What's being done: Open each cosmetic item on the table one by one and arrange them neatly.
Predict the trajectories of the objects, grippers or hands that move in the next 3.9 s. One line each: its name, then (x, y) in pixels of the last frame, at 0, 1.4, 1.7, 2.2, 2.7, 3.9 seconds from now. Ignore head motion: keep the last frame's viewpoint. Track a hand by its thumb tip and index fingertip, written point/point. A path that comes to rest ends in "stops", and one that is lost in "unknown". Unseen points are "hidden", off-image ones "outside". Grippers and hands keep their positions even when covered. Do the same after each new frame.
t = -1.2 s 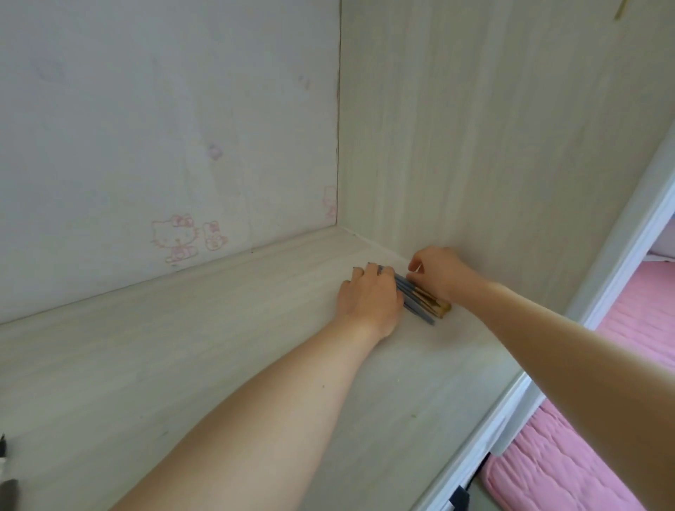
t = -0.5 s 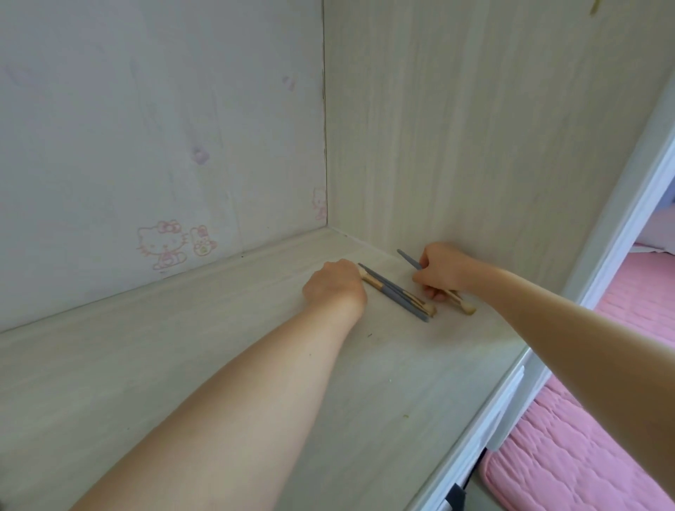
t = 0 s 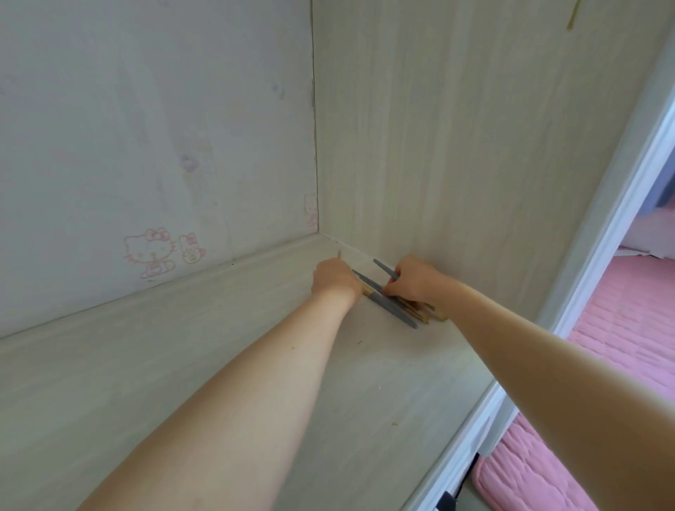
pair of blue-handled makeup brushes: (378, 299) (280, 317) (193, 346) outside hidden hidden
bundle of several blue-handled makeup brushes: (409, 293) (400, 302) (372, 304) (194, 375) outside outside
left hand: (343, 284)/(339, 278) (295, 297)/(295, 318) (209, 326)/(222, 338) outside unknown
right hand: (381, 291)/(393, 290) (386, 304)/(394, 306) (348, 307)/(352, 312) (159, 370)/(155, 399) outside unknown

